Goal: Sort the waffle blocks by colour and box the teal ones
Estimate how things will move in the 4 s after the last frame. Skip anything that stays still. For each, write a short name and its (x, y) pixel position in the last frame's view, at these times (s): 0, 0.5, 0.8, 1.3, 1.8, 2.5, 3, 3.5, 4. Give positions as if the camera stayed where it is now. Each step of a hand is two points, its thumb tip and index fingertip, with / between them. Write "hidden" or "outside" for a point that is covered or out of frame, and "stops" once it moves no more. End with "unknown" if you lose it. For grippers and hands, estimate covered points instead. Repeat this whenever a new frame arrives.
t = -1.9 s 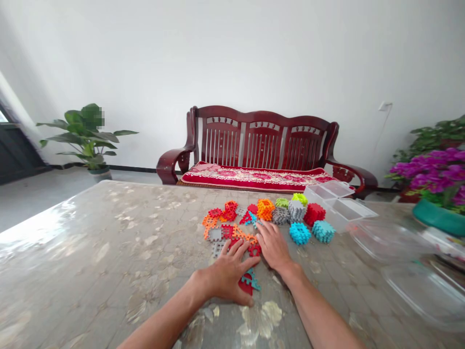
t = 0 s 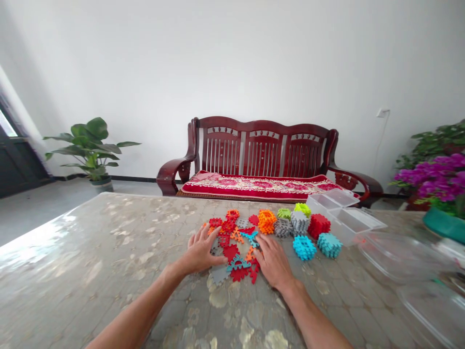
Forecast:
grey perforated waffle block: (243, 223) (243, 223) (243, 223) (243, 223) (241, 223) (239, 222) (243, 229) (241, 227) (289, 213)
left hand: (224, 258)/(219, 228) (218, 239)/(215, 227) (196, 231)/(192, 226) (197, 230)/(195, 223) stops
right hand: (256, 250)/(254, 238) (256, 250)/(253, 239) (259, 249)/(254, 238) (250, 239)/(243, 230) (239, 226)/(237, 222) (244, 225)/(238, 217) (249, 235)/(245, 224) (241, 229)/(244, 226) (286, 216)/(291, 207)

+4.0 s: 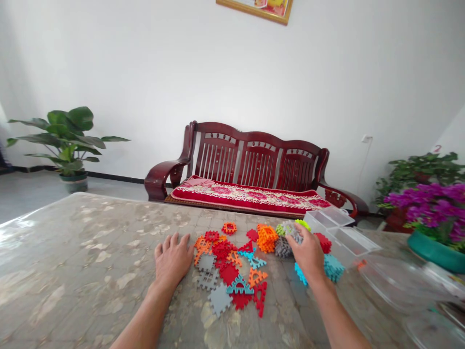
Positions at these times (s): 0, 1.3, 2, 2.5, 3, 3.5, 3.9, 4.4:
bright blue triangle block: (248, 256) (246, 255) (251, 252) (253, 250) (286, 250) (305, 260) (305, 262) hidden
right hand: (289, 234)/(293, 224) (251, 263)/(244, 251) (257, 250)/(250, 246) (258, 246)/(253, 245) (293, 245)/(288, 241) (316, 257)/(308, 255) (317, 257)/(309, 253) (264, 265)/(254, 255)

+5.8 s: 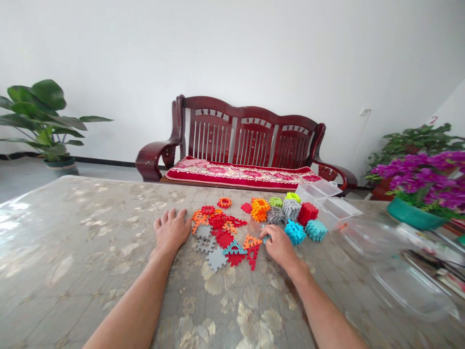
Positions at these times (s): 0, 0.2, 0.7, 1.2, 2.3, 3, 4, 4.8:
teal arch waffle block: (235, 249) (235, 249) (235, 249) (235, 249) (235, 249) (237, 236) (264, 235) (264, 231)
teal triangle block: (266, 238) (267, 235) (266, 235) (294, 210) hidden hidden hidden hidden
right hand: (272, 242)/(261, 239) (266, 238)/(264, 231) (266, 240)/(264, 231) (290, 217)/(296, 205) (258, 233)/(253, 225) (247, 237)/(237, 233) (265, 241)/(257, 232) (267, 239)/(263, 220)

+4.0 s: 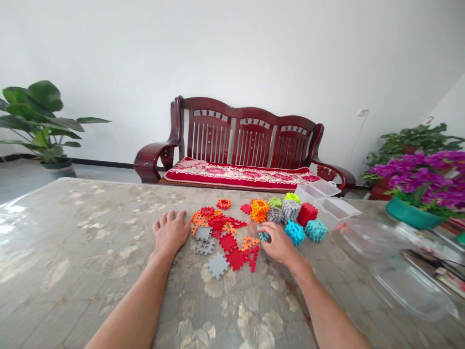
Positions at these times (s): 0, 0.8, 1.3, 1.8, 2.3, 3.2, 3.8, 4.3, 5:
teal arch waffle block: (264, 236) (263, 231) (322, 220) (319, 224) hidden hidden hidden hidden hidden
right hand: (265, 242)/(257, 233) (267, 240)/(262, 221) (320, 222)/(329, 213) (317, 222)/(326, 217) (271, 230)/(266, 222) (248, 239)/(244, 238) (250, 237)/(244, 237) stops

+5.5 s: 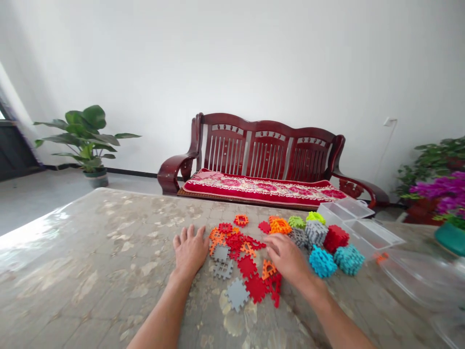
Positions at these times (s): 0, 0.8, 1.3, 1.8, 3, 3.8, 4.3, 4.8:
orange open-frame block: (241, 220) (240, 220) (272, 204) hidden (271, 219) hidden hidden hidden
red open-frame block: (241, 222) (241, 222) (241, 222) (241, 222) (241, 222) (250, 222) (254, 248) (251, 263)
right hand: (269, 248)/(261, 244) (244, 224)/(243, 220) (272, 209)/(272, 207) unknown

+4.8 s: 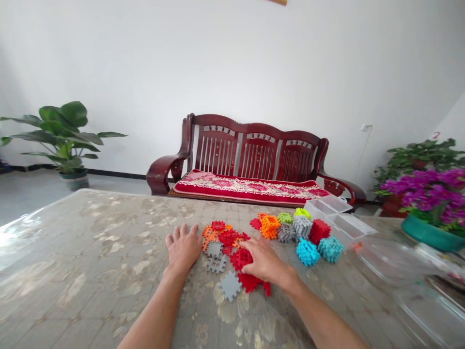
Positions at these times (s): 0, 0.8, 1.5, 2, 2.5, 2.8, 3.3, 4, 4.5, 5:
solid red square block: (248, 281) (248, 281) (248, 281) (248, 275) (254, 255) (255, 253) (255, 252) (326, 222) hidden hidden
red open-frame block: (243, 255) (323, 222) hidden hidden hidden hidden hidden hidden hidden hidden
right hand: (244, 269)/(238, 248) (321, 224)/(325, 213) (286, 237)/(282, 229) (250, 287)/(245, 268) (264, 247)/(258, 240) (254, 261)/(252, 242) (257, 258)/(252, 239) (325, 222)/(328, 211) (309, 222)/(303, 214) (253, 248)/(246, 237)

